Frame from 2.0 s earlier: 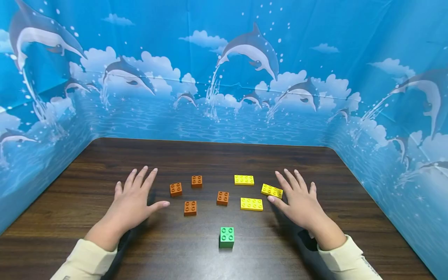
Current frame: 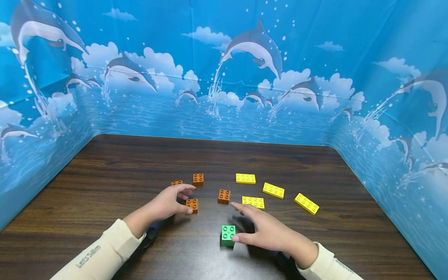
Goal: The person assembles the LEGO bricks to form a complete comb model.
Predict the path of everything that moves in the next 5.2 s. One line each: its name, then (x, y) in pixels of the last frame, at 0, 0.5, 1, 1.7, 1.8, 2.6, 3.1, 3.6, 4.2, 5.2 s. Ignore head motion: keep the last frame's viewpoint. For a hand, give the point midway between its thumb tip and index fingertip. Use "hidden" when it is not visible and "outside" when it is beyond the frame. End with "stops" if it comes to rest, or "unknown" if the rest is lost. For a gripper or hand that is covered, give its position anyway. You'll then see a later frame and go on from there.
brown 2x2 brick: (192, 206) (192, 206) (192, 206) (192, 206) (192, 206) (204, 205) (212, 211) (219, 218) (225, 225) (229, 230)
left hand: (189, 200) (189, 204) (189, 207) (189, 209) (188, 208) (201, 206) (209, 211) (217, 219) (222, 227) (226, 233)
right hand: (226, 219) (223, 226) (224, 234) (225, 236) (225, 236) (224, 238) (225, 237) (225, 238) (226, 238) (228, 239)

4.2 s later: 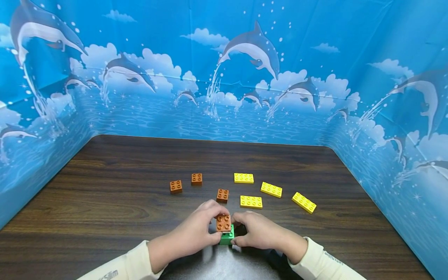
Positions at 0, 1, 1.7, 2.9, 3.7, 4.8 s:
right hand: (224, 237) (227, 238) (225, 237) (225, 230) (225, 230) (241, 201)

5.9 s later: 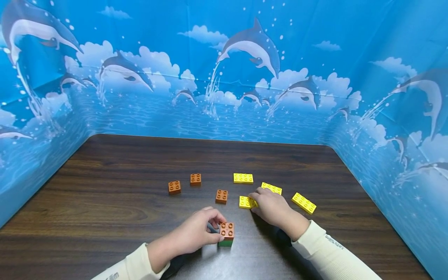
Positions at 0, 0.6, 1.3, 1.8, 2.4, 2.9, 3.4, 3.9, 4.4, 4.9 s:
yellow 2x4 plate: (250, 202) (246, 202) (243, 200) (242, 210) (239, 224) (236, 228) stops
right hand: (245, 206) (242, 205) (239, 204) (238, 213) (234, 226) (232, 230) stops

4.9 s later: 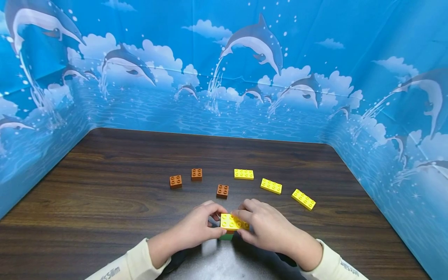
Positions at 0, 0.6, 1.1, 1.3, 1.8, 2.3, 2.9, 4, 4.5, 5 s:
left hand: (223, 224) (222, 223) (222, 224) (221, 224) (214, 197) (215, 187) stops

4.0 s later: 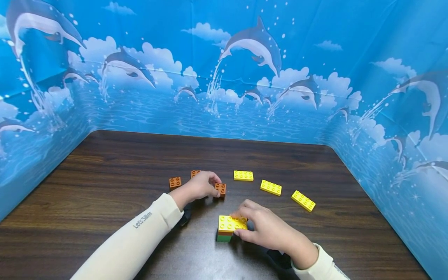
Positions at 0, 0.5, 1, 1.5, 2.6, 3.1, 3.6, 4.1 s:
brown 2x2 brick: (221, 190) (219, 188) (219, 191) (222, 201) (225, 219) stops
left hand: (215, 190) (214, 189) (214, 191) (217, 202) (220, 220) stops

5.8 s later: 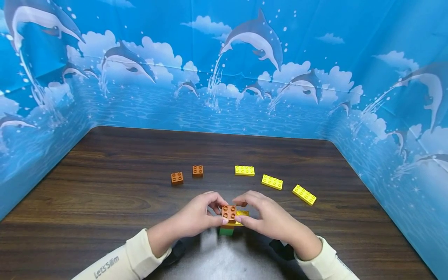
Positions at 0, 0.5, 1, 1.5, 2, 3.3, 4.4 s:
yellow 2x4 plate: (305, 194) (305, 194) (305, 194) (305, 194) (305, 194) (303, 193) (276, 186)
right hand: (229, 211) (251, 189) (271, 181) (291, 176) (297, 186) (299, 193) (271, 188)

